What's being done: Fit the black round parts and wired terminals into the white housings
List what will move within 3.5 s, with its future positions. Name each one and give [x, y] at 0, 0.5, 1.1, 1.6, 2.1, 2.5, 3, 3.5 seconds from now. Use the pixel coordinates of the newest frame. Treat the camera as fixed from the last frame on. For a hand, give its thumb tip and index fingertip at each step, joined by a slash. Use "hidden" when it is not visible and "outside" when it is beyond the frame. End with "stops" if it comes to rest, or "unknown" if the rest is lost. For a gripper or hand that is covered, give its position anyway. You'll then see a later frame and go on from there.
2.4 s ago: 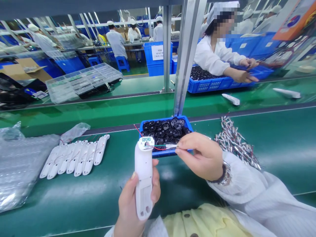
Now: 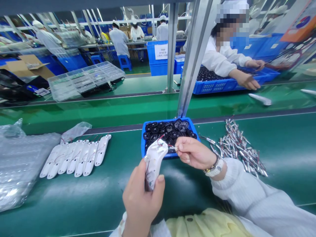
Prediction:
white plastic housing: [154, 164] [156, 165] [159, 164] [161, 166] [156, 175] [156, 177] [153, 177] [159, 176]
metal terminal with red and green wires: [172, 147] [174, 144] [178, 150] [178, 151] [176, 158] [177, 156] [173, 157] [168, 156]
left hand: [158, 176]/[150, 160] [161, 177]/[150, 159] [162, 176]/[152, 158] [163, 179]/[158, 163] [157, 186]/[162, 190] [159, 188]/[163, 194] [158, 185]/[163, 186] [162, 187]/[163, 193]
right hand: [178, 148]/[179, 150] [178, 145]/[181, 147] [179, 148]/[182, 152] [180, 159]/[180, 152] [180, 171]/[181, 158] [178, 170]/[182, 157] [172, 170]/[180, 158] [171, 171]/[172, 149]

